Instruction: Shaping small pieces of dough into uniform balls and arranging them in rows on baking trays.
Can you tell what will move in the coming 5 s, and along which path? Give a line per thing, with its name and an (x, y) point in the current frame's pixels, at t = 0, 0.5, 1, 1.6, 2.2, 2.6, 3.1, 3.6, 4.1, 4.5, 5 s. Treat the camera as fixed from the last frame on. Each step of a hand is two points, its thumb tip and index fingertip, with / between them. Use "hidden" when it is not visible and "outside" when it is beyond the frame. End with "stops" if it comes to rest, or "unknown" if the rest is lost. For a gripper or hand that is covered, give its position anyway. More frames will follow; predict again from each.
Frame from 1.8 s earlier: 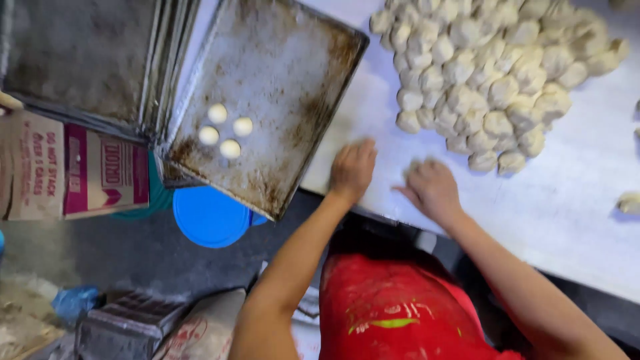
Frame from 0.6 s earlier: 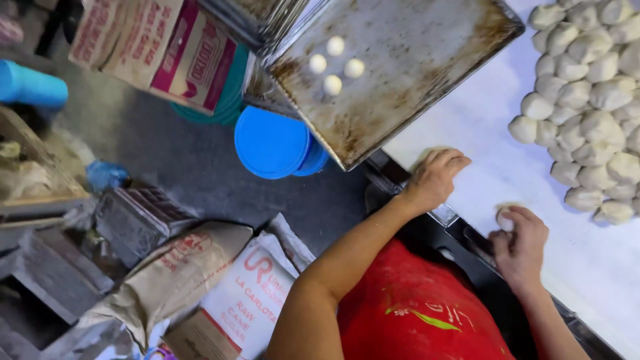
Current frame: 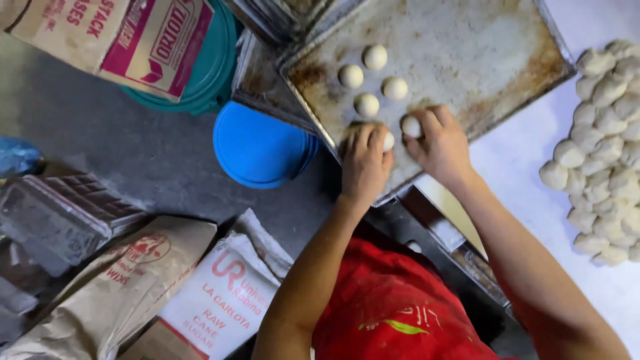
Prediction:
small dough ball: hidden hidden hidden hidden hidden hidden hidden outside (514, 239) hidden hidden
left hand: (389, 139)/(386, 119) (379, 107)/(366, 81) (360, 80)/(347, 49) (378, 131)/(367, 101) (434, 168)/(429, 142) (532, 221)/(539, 214) (557, 222)/(559, 218) (542, 213)/(543, 210) (506, 217)/(514, 207) (516, 201)/(507, 199) (517, 206)/(520, 200)
right hand: (406, 130)/(415, 106) (394, 99)/(398, 63) (380, 66)/(380, 24) (419, 113)/(425, 78) (469, 178)/(481, 162) (630, 258)/(639, 257) outside outside (502, 244)/(519, 235) (522, 212)/(526, 222) (522, 232)/(530, 243)

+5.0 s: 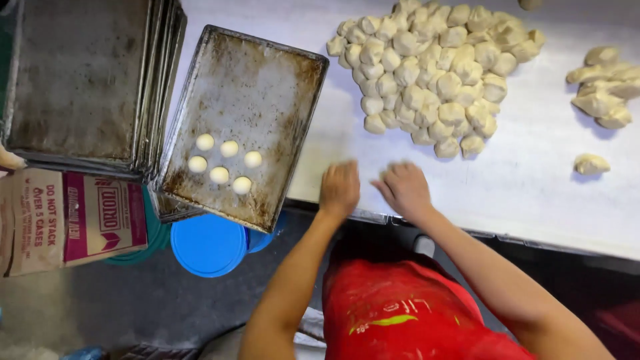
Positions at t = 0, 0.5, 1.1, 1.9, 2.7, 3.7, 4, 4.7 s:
small dough ball: hidden hidden hidden hidden hidden hidden (337, 182) (213, 96)
small dough ball: hidden hidden (412, 184) hidden hidden hidden (399, 186) (228, 76)
left hand: (352, 166)/(353, 161) (350, 161)/(350, 153) (335, 170)/(338, 161) (342, 161)/(344, 153) (350, 155)/(346, 149) (357, 144)/(356, 139) (339, 189)/(336, 171) (222, 102)/(205, 92)
right hand: (375, 180)/(391, 183) (375, 177)/(387, 179) (392, 188)/(407, 192) (379, 183)/(393, 183) (375, 182)/(396, 179) (377, 170)/(383, 168) (387, 194)/(383, 175) (279, 123)/(272, 99)

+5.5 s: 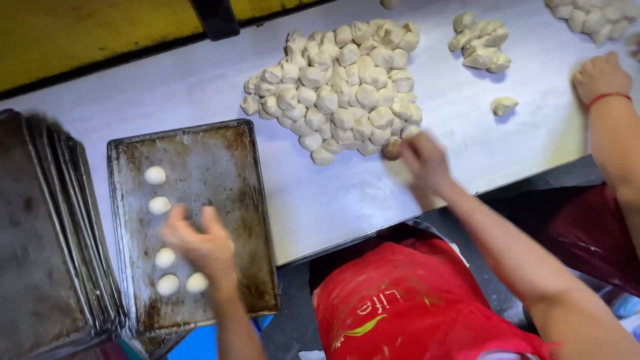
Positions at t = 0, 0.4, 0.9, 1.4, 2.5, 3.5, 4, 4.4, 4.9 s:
left hand: (214, 209)/(187, 204) (338, 193)/(327, 189) (334, 191)/(324, 188) (332, 196)/(326, 190) (338, 209)/(338, 194) (318, 222)/(317, 218) (318, 215)/(316, 212) (301, 175)/(297, 168) (293, 165)/(292, 164)
right hand: (402, 147)/(400, 143) (402, 42)/(406, 39) (409, 30)/(410, 32) (409, 38)/(414, 37) (369, 223)/(361, 198) (362, 217)/(374, 211) (358, 214)/(370, 207) (327, 194)/(339, 189) (325, 191)/(337, 186)

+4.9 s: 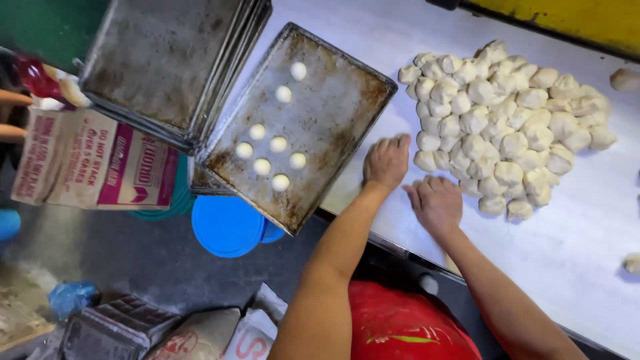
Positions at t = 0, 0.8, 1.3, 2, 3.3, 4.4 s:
left hand: (407, 154)/(406, 152) (381, 187)/(383, 182) (382, 184)/(382, 182) (402, 172)/(403, 165) (310, 114)/(298, 103) (307, 119)/(298, 104)
right hand: (409, 194)/(422, 199) (424, 233)/(438, 240) (424, 227)/(440, 234) (410, 214)/(427, 218) (311, 96)/(310, 77) (335, 125)/(334, 93)

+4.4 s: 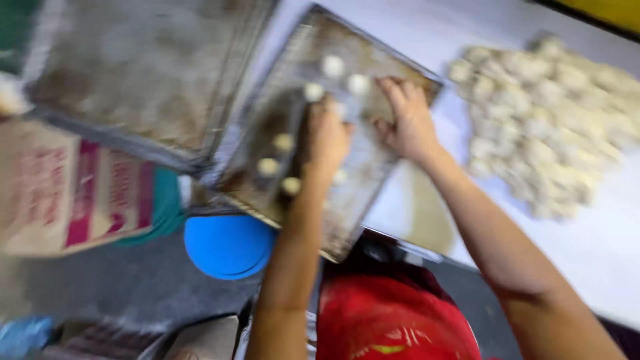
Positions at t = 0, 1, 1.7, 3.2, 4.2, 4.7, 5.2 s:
small dough ball: (338, 110) (334, 125) stops
small dough ball: hidden (576, 134) (470, 230) hidden hidden hidden hidden
left hand: (347, 129)/(336, 112) (466, 215)/(462, 213) (520, 80)/(527, 58) (449, 217)/(447, 208) (457, 196)/(455, 187) (459, 184)/(459, 175) (456, 196)/(457, 187)
right hand: (378, 133)/(379, 96) (637, 145)/outside (520, 247)/(521, 238) (488, 242)/(499, 245) (475, 231)/(491, 238) (469, 219)/(481, 222) (475, 229)/(489, 232)

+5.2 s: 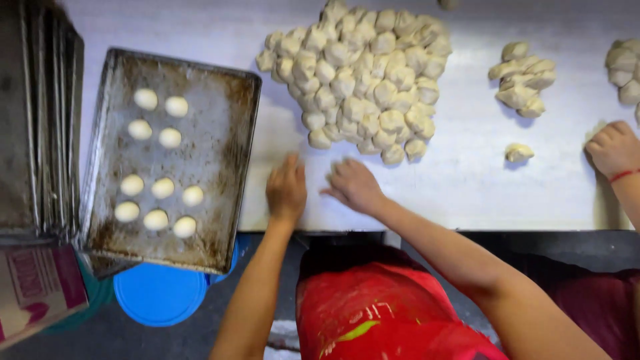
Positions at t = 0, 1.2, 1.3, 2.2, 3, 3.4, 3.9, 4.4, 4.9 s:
metal baking tray: (170, 160) (170, 160) (170, 160) (170, 160) (170, 160) (183, 170) (236, 207) (243, 208) (232, 230)
small dough ball: hidden (291, 164) (252, 132) (257, 132) (257, 132) (257, 132) (257, 132) (257, 132) hidden
small dough ball: hidden (357, 182) (311, 162) (243, 110) (243, 110) (243, 110) (243, 110) (243, 110) hidden
left hand: (299, 163)/(296, 155) (265, 187)/(257, 169) (227, 159)/(211, 144) (162, 159)/(132, 139) (118, 265)/(119, 268) (156, 265)/(158, 272) (276, 294)/(279, 287) (216, 346)/(222, 341) (165, 315)/(172, 305)
right hand: (323, 186)/(340, 184) (334, 204)/(327, 186) (282, 188)/(273, 166) (215, 133)/(208, 104) (265, 256)/(268, 253) (256, 241)/(262, 241) (276, 279)/(272, 263) (291, 281)/(280, 265) (259, 309)/(271, 292)

